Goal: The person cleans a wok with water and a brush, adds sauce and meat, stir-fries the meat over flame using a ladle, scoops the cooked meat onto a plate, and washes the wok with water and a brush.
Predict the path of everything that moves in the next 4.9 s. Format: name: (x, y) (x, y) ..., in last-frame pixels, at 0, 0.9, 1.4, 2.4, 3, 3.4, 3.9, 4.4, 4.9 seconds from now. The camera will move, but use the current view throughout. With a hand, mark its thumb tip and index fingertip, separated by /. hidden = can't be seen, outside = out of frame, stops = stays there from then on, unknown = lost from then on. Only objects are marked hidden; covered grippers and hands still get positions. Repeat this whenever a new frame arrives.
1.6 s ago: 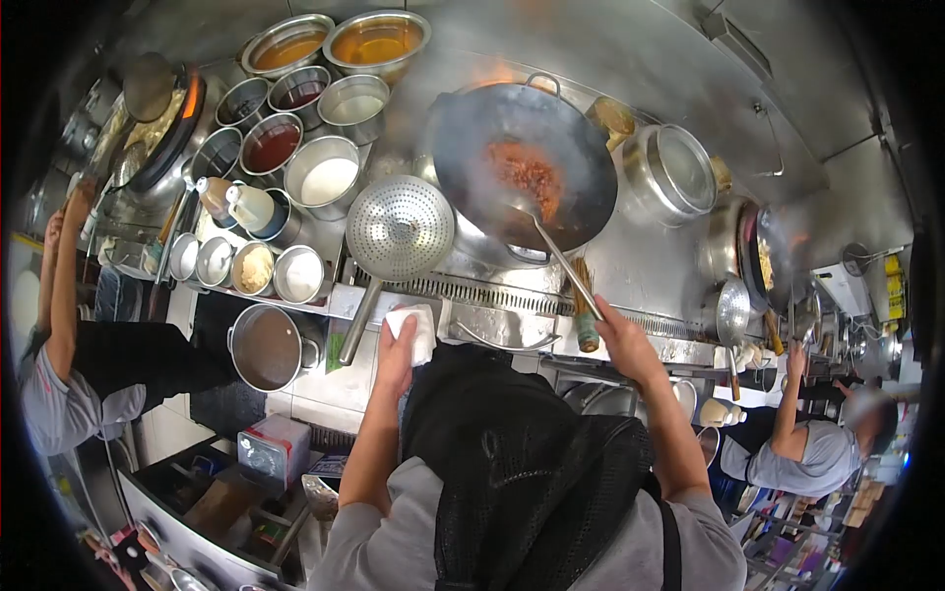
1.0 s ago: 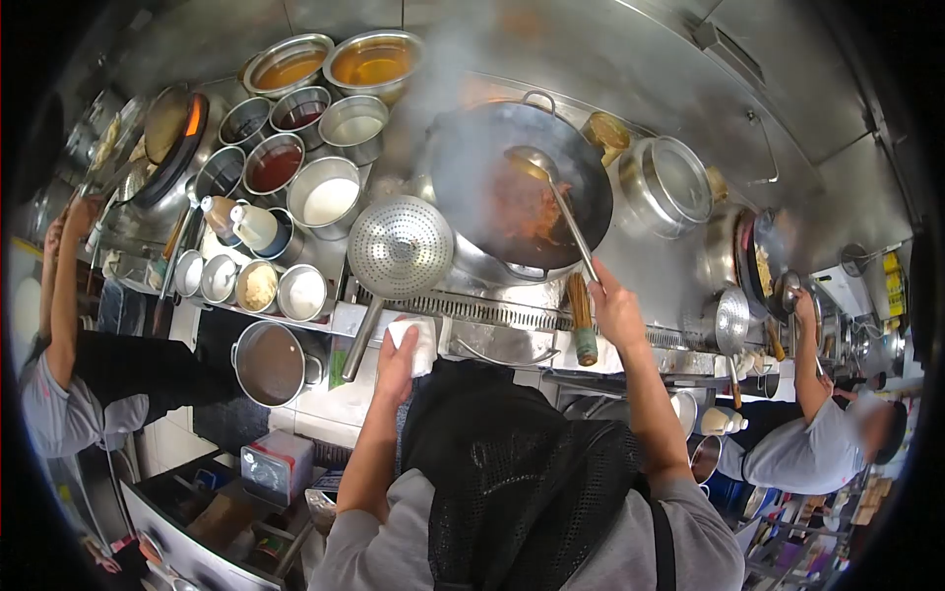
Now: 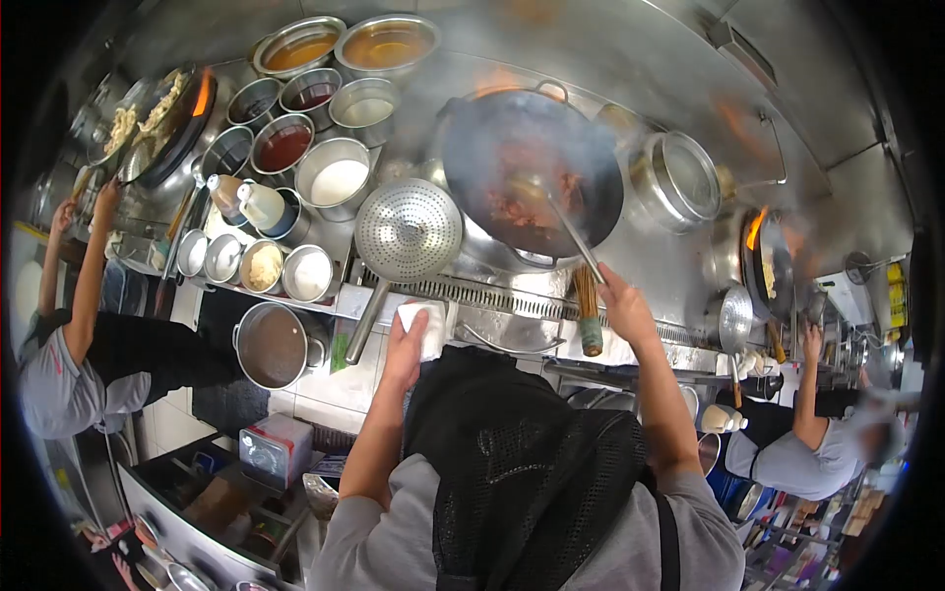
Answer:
long metal ladle with wooden handle: (571, 232) (585, 200) (555, 221) (628, 241) (583, 200) (588, 187) (560, 239) (579, 243) (576, 255)
reddish-brown meat pieces: (532, 189) (545, 189) (542, 191) (547, 184) (531, 177) (516, 185) (514, 195) (521, 192) (509, 181)
right hand: (604, 286)/(603, 265) (606, 260)/(607, 239) (584, 268)/(584, 249) (673, 300)/(668, 274) (588, 241)/(598, 225) (591, 223)/(598, 211) (592, 295)/(591, 273) (613, 308)/(614, 286) (603, 315)/(608, 294)

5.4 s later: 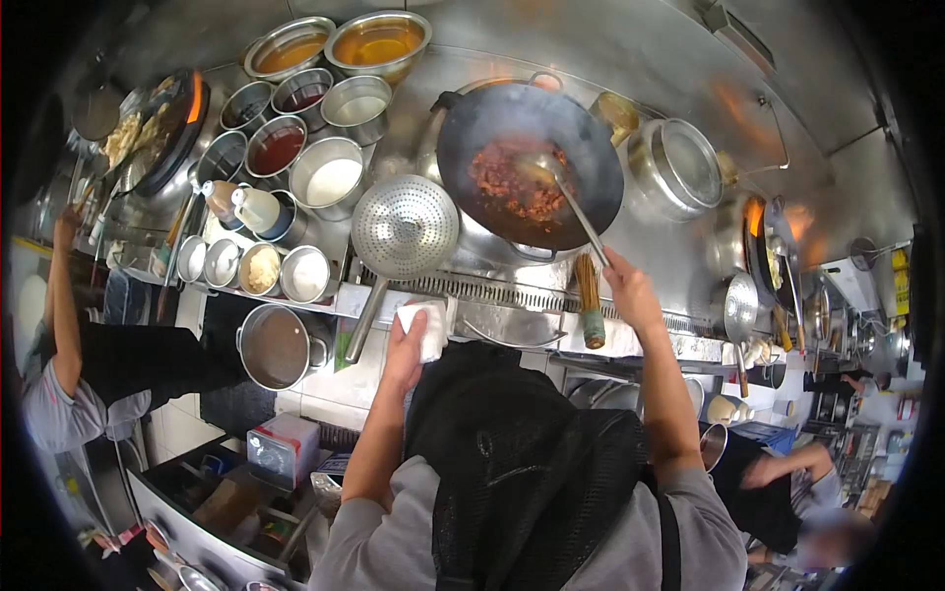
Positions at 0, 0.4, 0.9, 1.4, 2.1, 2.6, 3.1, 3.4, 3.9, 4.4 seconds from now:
long metal ladle with wooden handle: (580, 217) (576, 205) (573, 194) (563, 222) (574, 210) (559, 209) (565, 196) (616, 232) (602, 216) (631, 296)
white folded cloth: (424, 328) (420, 325) (420, 323) (419, 321) (424, 319) (496, 262) (515, 251) (518, 250) (519, 250) (528, 291)
reddish-brown meat pieces: (517, 179) (515, 178) (517, 178) (517, 176) (520, 182) (529, 184) (523, 187) (533, 166) (531, 176) hidden
left hand: (419, 313)/(419, 300) (415, 310)/(415, 297) (415, 308)/(413, 295) (413, 307)/(412, 294) (419, 303)/(419, 293) (484, 245)/(505, 251) (527, 241)/(524, 238) (529, 239)/(527, 235) (530, 240)/(529, 236) (535, 270)/(537, 269)
right hand: (608, 270)/(607, 247) (602, 259)/(602, 237) (597, 255)/(598, 232) (600, 272)/(599, 249) (599, 272)/(601, 252) (589, 259)/(588, 238) (588, 230)/(586, 216) (667, 277)/(662, 256) (633, 273)/(635, 252) (694, 338)/(684, 314)

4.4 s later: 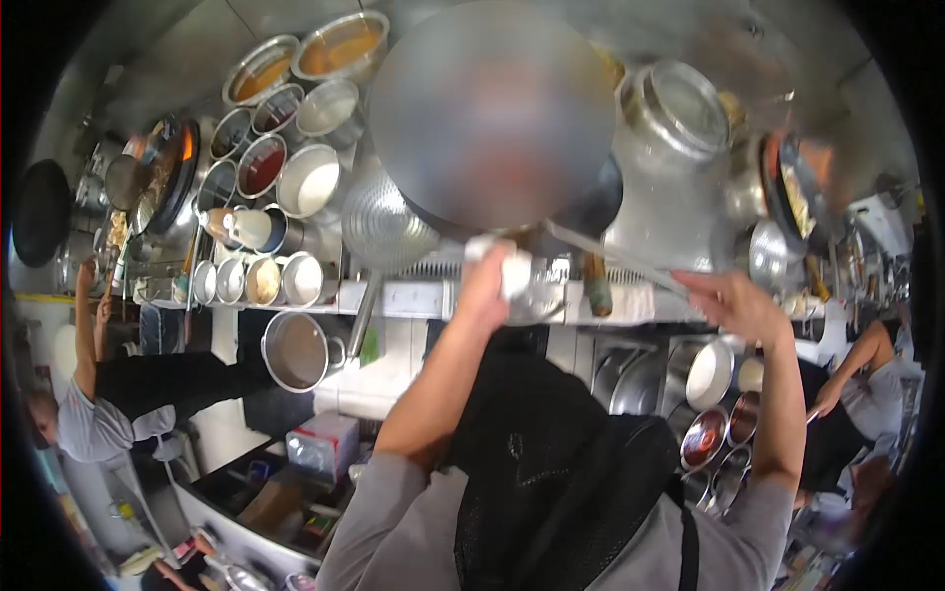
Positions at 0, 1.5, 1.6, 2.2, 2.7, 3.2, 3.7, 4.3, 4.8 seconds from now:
black wok: (499, 148) (514, 134) (507, 128) (486, 124) (502, 128) (523, 171) (517, 184) (512, 198) (515, 170)
long metal ladle with wooden handle: (613, 259) (627, 199) (615, 189) (353, 54) (558, 166) (585, 219) (588, 215) (611, 260) (605, 201)
white folded cloth: (502, 266) (502, 230) (502, 225) (508, 227) (505, 230) (517, 291) (508, 300) (498, 318) (506, 302)
reddish-brown meat pieces: hidden (507, 146) (503, 141) (482, 146) (497, 150) (521, 141) (515, 136) (507, 128) (496, 133)
left hand: (506, 243)/(508, 241) (511, 216)/(512, 214) (515, 214)/(512, 213) (519, 216)/(497, 215) (520, 228)/(522, 229) (525, 275)/(525, 274) (516, 291)/(515, 283) (509, 301)/(507, 292) (516, 288)/(516, 279)
right hand: (692, 301)/(679, 273) (669, 274)/(669, 242) (654, 260)/(654, 231) (381, 61)/(376, 50) (599, 250)/(600, 220) (627, 278)/(623, 244) (633, 274)/(625, 245) (683, 304)/(663, 274) (642, 288)/(643, 254)

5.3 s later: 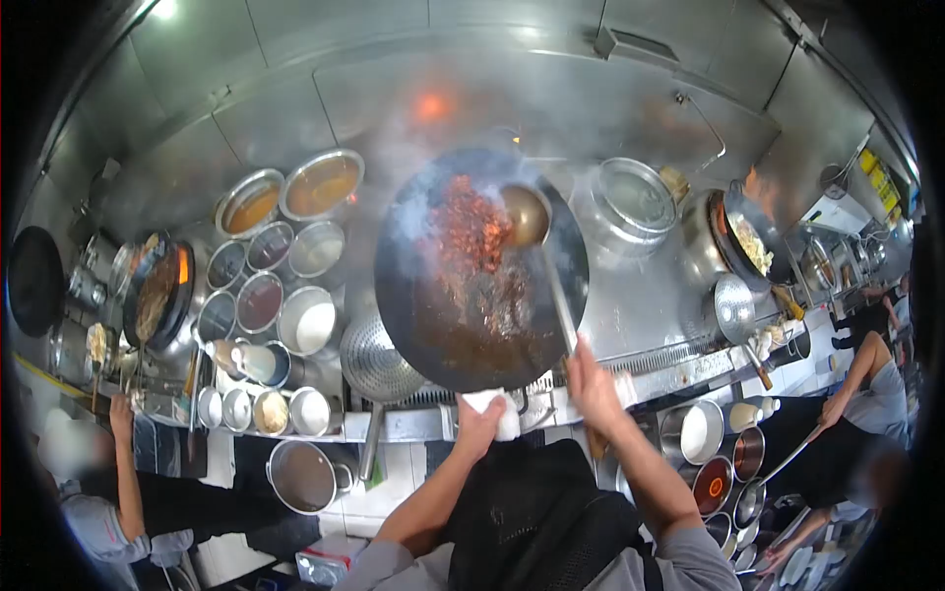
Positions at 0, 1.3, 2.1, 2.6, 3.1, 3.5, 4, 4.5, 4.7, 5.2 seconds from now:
black wok: (483, 269) (501, 279) (575, 329) (631, 553) outside outside outside outside outside outside
long metal ladle with wooden handle: (558, 293) (572, 320) (619, 440) outside outside outside outside outside outside outside
white folded cloth: (493, 411) (490, 388) (476, 415) (529, 527) outside outside outside outside outside outside
reddish-brown meat pieces: (471, 225) (509, 291) (568, 337) outside outside outside outside outside outside outside
left hand: (500, 395)/(478, 375) (499, 378)/(502, 374) (488, 415)/(497, 405) (537, 534)/(540, 533) outside outside outside outside outside outside
right hand: (570, 365)/(580, 333) (591, 363)/(585, 343) (613, 505)/(613, 479) outside outside outside outside outside outside outside

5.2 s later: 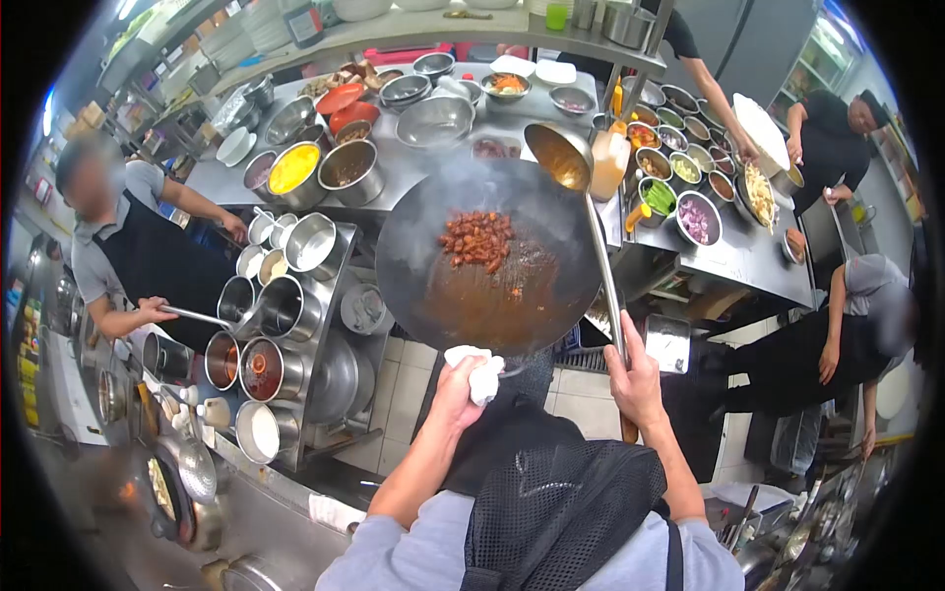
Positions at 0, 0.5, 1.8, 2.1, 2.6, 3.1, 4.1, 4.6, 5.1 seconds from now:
black wok: (489, 257) (511, 246) (488, 265) (435, 246) (416, 227) (437, 230) (477, 268) (434, 287) (406, 265)
long metal ladle with wooden handle: (601, 254) (617, 233) (564, 295) (580, 193) (570, 201) (516, 254) (536, 301) (563, 203) (576, 175)
white folded cloth: (477, 371) (499, 356) (473, 371) (438, 351) (397, 327) (420, 335) (485, 394) (427, 399) (382, 364)
reddish-brown meat pieces: (475, 241) (499, 228) (496, 235) (547, 130) (543, 164) (551, 163) stops
left hand: (478, 354)/(486, 349) (502, 345)/(507, 340) (479, 361)/(477, 355) (443, 338)/(440, 334) (402, 316)/(400, 310) (421, 324)/(425, 318) (490, 381)/(464, 364) (431, 388)/(427, 379) (385, 353)/(380, 341)
right hand: (611, 351)/(624, 316) (628, 328)/(640, 290) (619, 324)/(592, 319) (591, 223)/(592, 211) (580, 257)/(585, 227) (546, 332)/(550, 295) (582, 353)/(572, 327) (591, 264)/(591, 240) (581, 227)/(591, 201)

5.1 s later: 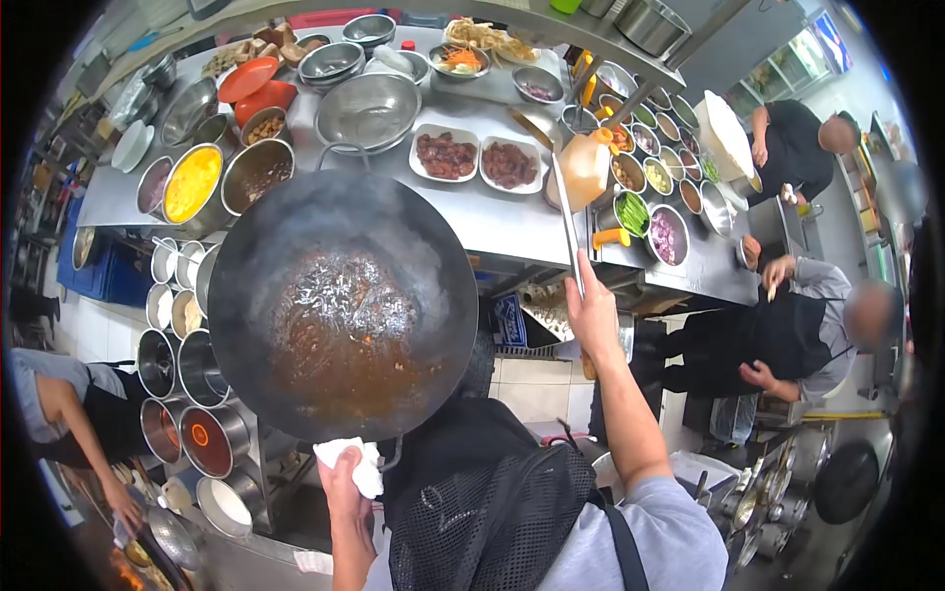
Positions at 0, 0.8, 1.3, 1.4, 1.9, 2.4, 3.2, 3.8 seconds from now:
black wok: (343, 306) (354, 513) outside outside outside stops
long metal ladle with wooden handle: (567, 214) (397, 500) outside outside outside outside outside outside
white folded cloth: (351, 462) (484, 589) outside outside outside outside hidden hidden
left hand: (353, 452)/(340, 432) (477, 588)/(467, 582) outside outside outside outside outside outside
right hand: (570, 283)/(584, 251) (466, 456)/(432, 467) outside outside outside outside outside outside

